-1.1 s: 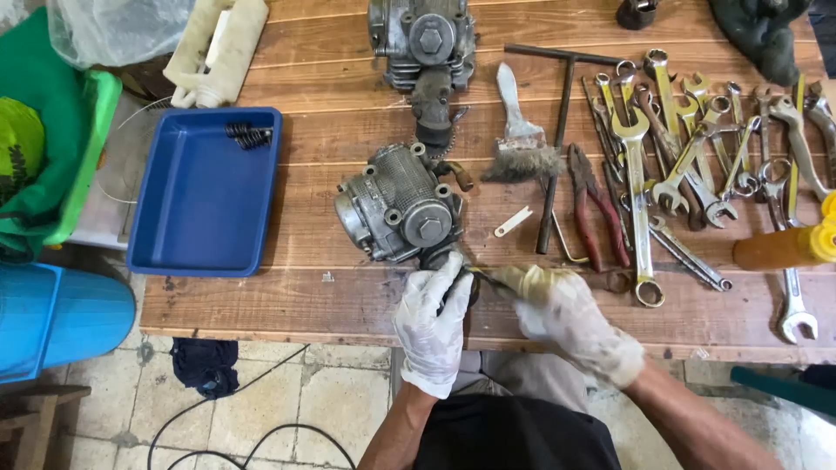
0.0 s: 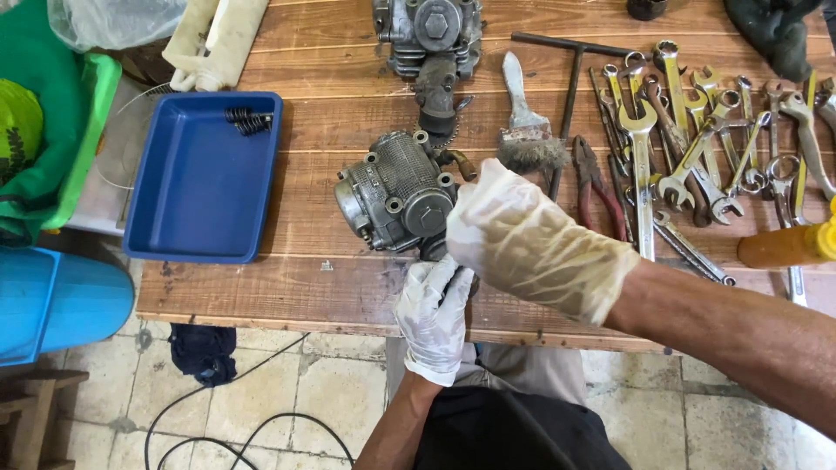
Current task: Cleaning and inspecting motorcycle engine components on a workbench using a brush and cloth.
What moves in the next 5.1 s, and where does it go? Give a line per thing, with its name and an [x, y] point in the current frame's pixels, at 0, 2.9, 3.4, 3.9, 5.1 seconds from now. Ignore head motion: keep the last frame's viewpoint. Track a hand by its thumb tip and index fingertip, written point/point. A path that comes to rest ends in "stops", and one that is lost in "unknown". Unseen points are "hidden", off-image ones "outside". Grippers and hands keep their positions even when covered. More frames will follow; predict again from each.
left hand: [465, 270]/[457, 256] [467, 262]/[453, 242] [465, 265]/[453, 251] [467, 263]/[450, 242] [471, 259]/[451, 239]
right hand: [457, 232]/[445, 212] [497, 245]/[508, 238] [489, 258]/[479, 244] [539, 259]/[502, 232] [501, 267]/[486, 249]

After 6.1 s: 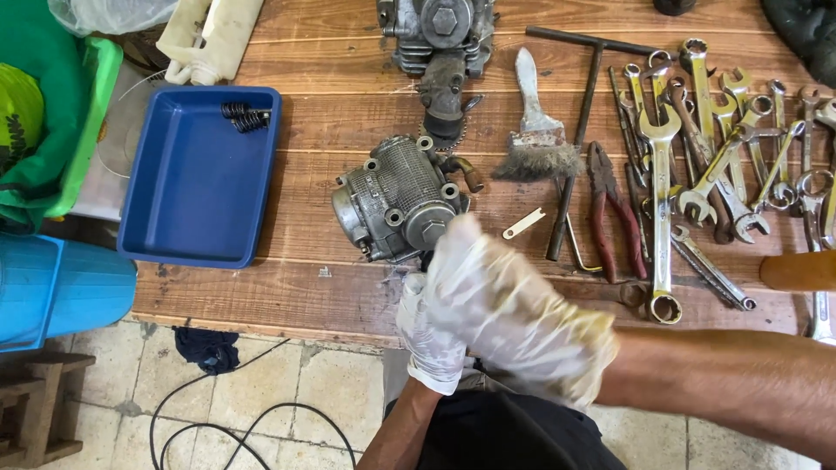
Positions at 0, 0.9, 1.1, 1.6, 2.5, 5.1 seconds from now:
small metal wrench: [489, 269] [499, 268] [486, 271] [528, 237] [625, 156] hidden
left hand: [460, 285]/[451, 281] [476, 282]/[453, 260] [474, 281]/[453, 260] [463, 288]/[454, 271] [477, 279]/[457, 258] [464, 288]/[448, 278]
right hand: [450, 296]/[476, 283] [525, 273]/[503, 252] [522, 301]/[495, 258] [503, 228]/[495, 232] [588, 166]/[575, 161] [433, 288]/[425, 258]

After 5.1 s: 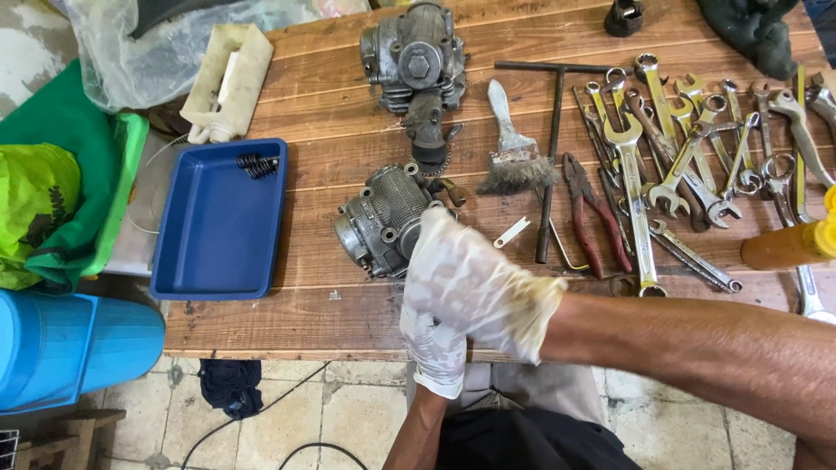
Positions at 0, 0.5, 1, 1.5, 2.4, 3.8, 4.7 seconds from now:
small metal wrench: hidden [483, 281] [477, 272] [488, 269] [511, 262] hidden [487, 271]
left hand: [464, 288]/[448, 279] [468, 283]/[449, 264] [467, 283]/[448, 262] [455, 288]/[444, 277] [464, 276]/[462, 278] [468, 282]/[449, 262] [462, 281]/[453, 263]
right hand: [442, 299]/[431, 270] [500, 315]/[493, 301] [508, 299]/[517, 296] [454, 277]/[460, 292] [521, 277]/[509, 257] [518, 265]/[502, 223] [523, 271]/[506, 254]

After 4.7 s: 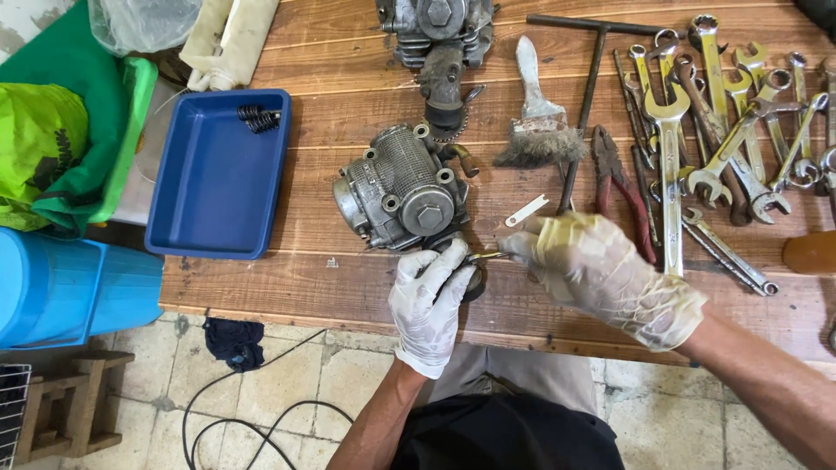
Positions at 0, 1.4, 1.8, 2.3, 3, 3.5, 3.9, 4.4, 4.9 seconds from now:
small metal wrench: [494, 256] [483, 254] [491, 258] [500, 263] [606, 149] hidden hidden hidden hidden
right hand: [534, 259]/[517, 240] [526, 243]/[509, 242] [492, 238]/[484, 233] [518, 277]/[517, 265] [579, 167]/[575, 146] [634, 91]/[642, 67] [621, 96]/[626, 69] stops

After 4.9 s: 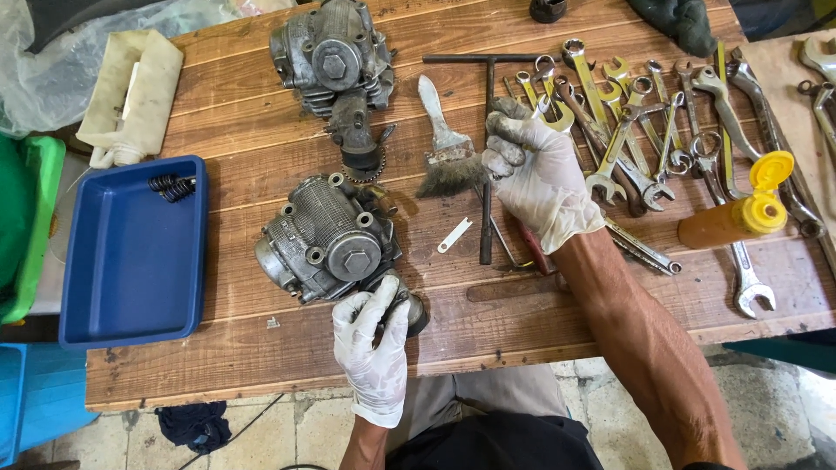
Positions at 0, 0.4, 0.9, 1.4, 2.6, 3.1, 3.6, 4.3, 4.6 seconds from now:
small metal wrench: hidden hidden hidden [417, 286] [430, 287] hidden hidden [408, 291] [402, 296]
right hand: [504, 128]/[502, 103] [498, 133]/[498, 113] [467, 348]/[422, 310] [477, 222]/[437, 239] [455, 297]/[432, 279] [412, 263]/[436, 253] [393, 256]/[416, 301] [433, 306]/[417, 276] [457, 224]/[434, 236]

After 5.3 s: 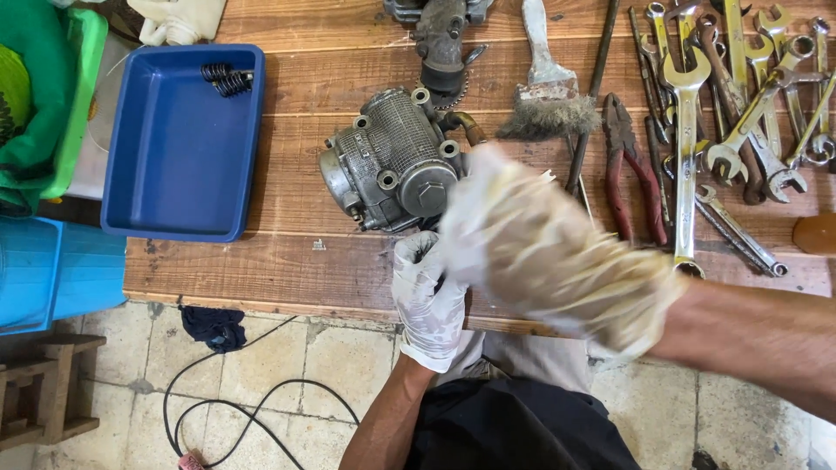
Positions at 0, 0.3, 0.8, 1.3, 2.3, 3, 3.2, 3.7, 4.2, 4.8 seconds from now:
right hand: [493, 214]/[523, 251] [544, 211]/[529, 194] [557, 151]/[549, 173] [537, 221]/[536, 175] [581, 149]/[526, 179] [468, 213]/[495, 257] [457, 207]/[488, 257] [560, 172]/[560, 169] [556, 128]/[547, 134] [495, 166]/[505, 220]

